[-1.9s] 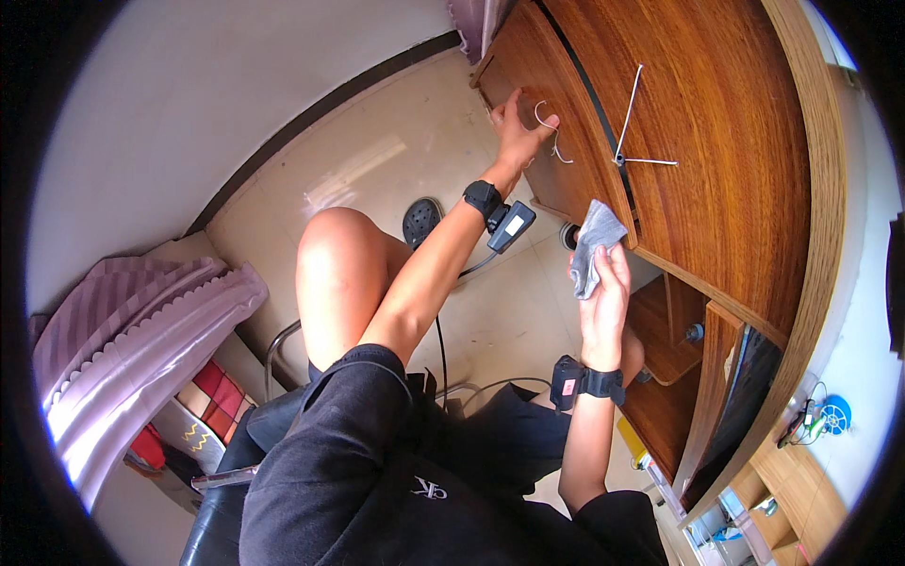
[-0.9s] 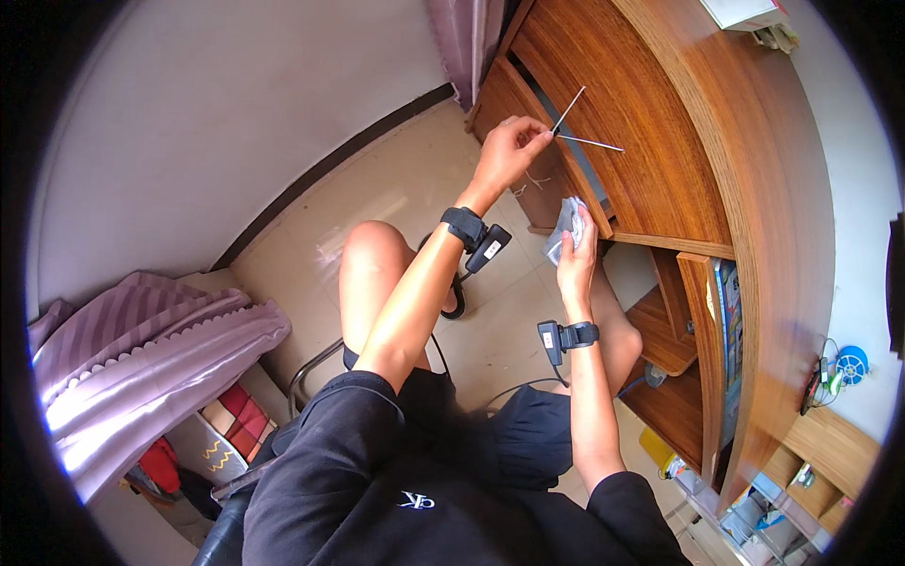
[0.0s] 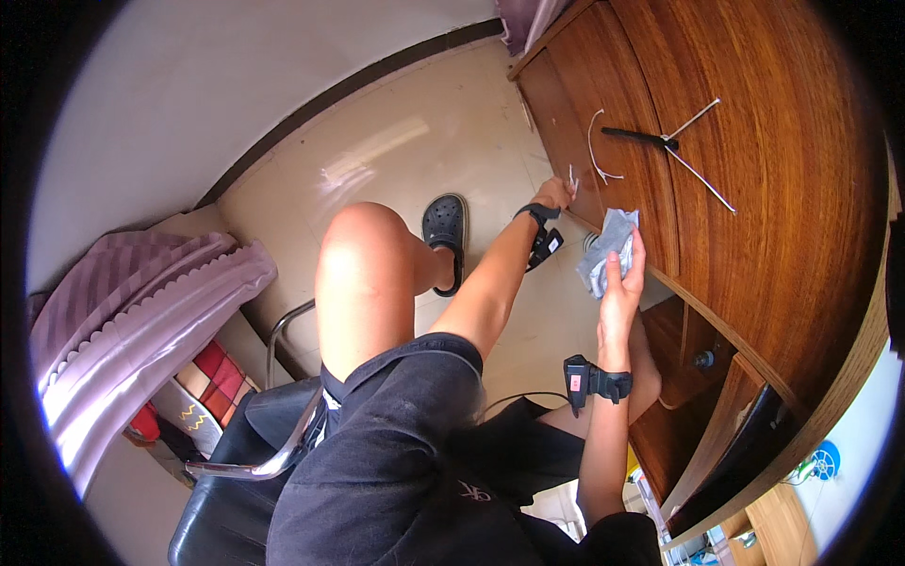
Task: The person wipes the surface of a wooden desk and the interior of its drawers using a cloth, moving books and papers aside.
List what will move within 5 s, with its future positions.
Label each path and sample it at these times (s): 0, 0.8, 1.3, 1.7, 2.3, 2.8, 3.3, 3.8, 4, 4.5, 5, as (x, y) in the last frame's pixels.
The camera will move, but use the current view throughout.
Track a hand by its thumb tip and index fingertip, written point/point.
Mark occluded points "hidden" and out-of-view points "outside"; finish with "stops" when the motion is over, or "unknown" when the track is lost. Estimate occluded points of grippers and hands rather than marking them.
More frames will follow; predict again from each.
grey cloth: (608, 249) (565, 278) (575, 294) (575, 297) (547, 282) (522, 236) (466, 85) (521, 178) (507, 146) (537, 259) (549, 278)
wooden drawer with short white pull: (554, 149) (546, 135) (552, 136) (562, 143) (499, 156) (505, 161) stops
left hand: (559, 184)/(558, 186) (520, 166)/(514, 157) (571, 151)/(561, 168) (569, 162)/(573, 171) (493, 173)/(501, 181) (540, 238)/(514, 233) (469, 87)/(467, 69) (518, 181)/(515, 171) (505, 149)/(505, 136) (535, 272)/(534, 259) (551, 241)/(554, 253)
right hand: (608, 249)/(626, 222) (570, 275)/(583, 255) (580, 293)/(589, 276) (583, 295)/(593, 278) (553, 279)/(564, 260) (519, 248)/(529, 228) (570, 288)/(580, 273) (563, 286)/(568, 271) (553, 295)/(555, 282) (567, 296)/(563, 283) (548, 270)/(554, 256)

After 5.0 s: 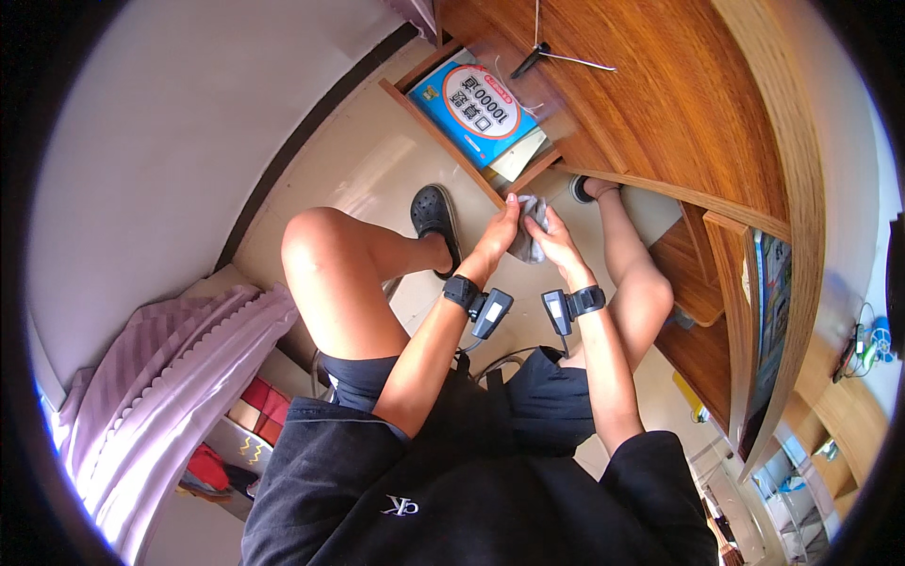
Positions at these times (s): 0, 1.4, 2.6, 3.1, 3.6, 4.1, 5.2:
grey cloth: (529, 229) (485, 218) (475, 137) (444, 101) (438, 82) (438, 66) (435, 60)
wooden drawer with short white pull: (451, 140) (451, 140) (469, 113) (473, 102) (487, 100) (493, 96) (495, 90)
left hand: (512, 192)/(527, 205) (476, 209)/(479, 211) (480, 138)/(470, 140) (456, 107)/(443, 107) (447, 87)/(436, 87) (444, 76)/(430, 71) (442, 67)/(434, 66)
right hand: (526, 222)/(529, 208) (532, 197)/(530, 183) (528, 142)/(527, 142) (535, 141)/(532, 138) (546, 143)/(541, 136) (549, 141)/(543, 133) (552, 142)/(550, 135)

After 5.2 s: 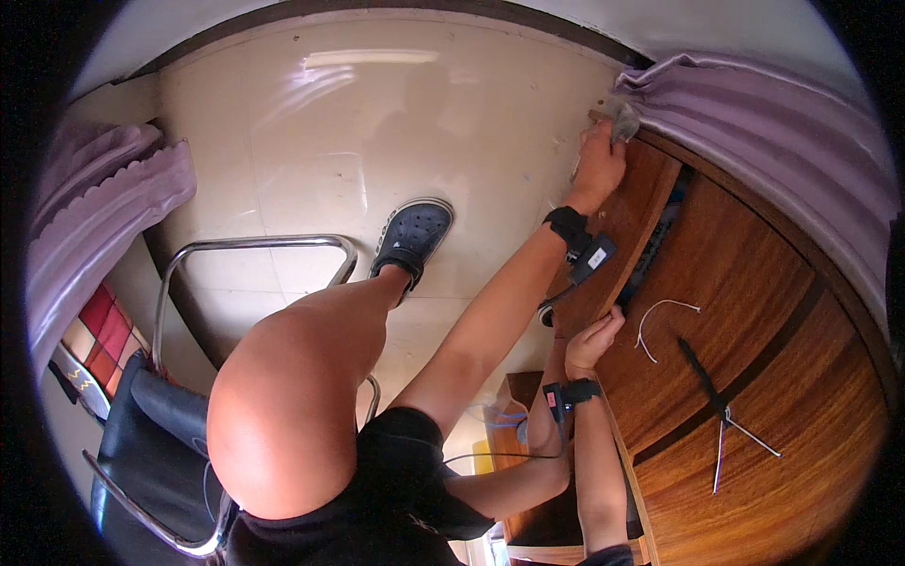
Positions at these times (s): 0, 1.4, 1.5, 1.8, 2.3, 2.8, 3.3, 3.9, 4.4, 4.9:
grey cloth: (624, 122) (620, 247) (616, 247) (588, 293) (563, 290) (582, 299) (573, 288) (533, 264) (558, 306) (618, 413)
wooden drawer with short white pull: (626, 224) (625, 220) (632, 228) (632, 281) (622, 271) (645, 312) stops
left hand: (621, 139)/(611, 119) (598, 275)/(626, 260) (595, 269)/(623, 254) (561, 304)/(588, 293) (567, 273)/(572, 266) (596, 285)/(598, 283) (579, 278)/(584, 277) (533, 257)/(529, 248) (563, 306)/(570, 299) (624, 413)/(629, 410)
right hand: (605, 315)/(608, 302) (595, 291)/(600, 278) (591, 292)/(599, 283) (556, 360)/(573, 347) (535, 410)/(536, 398) (545, 436)/(542, 423) (562, 469)/(563, 456) (557, 474)/(561, 457) (560, 470)/(564, 452) (546, 468)/(552, 457)

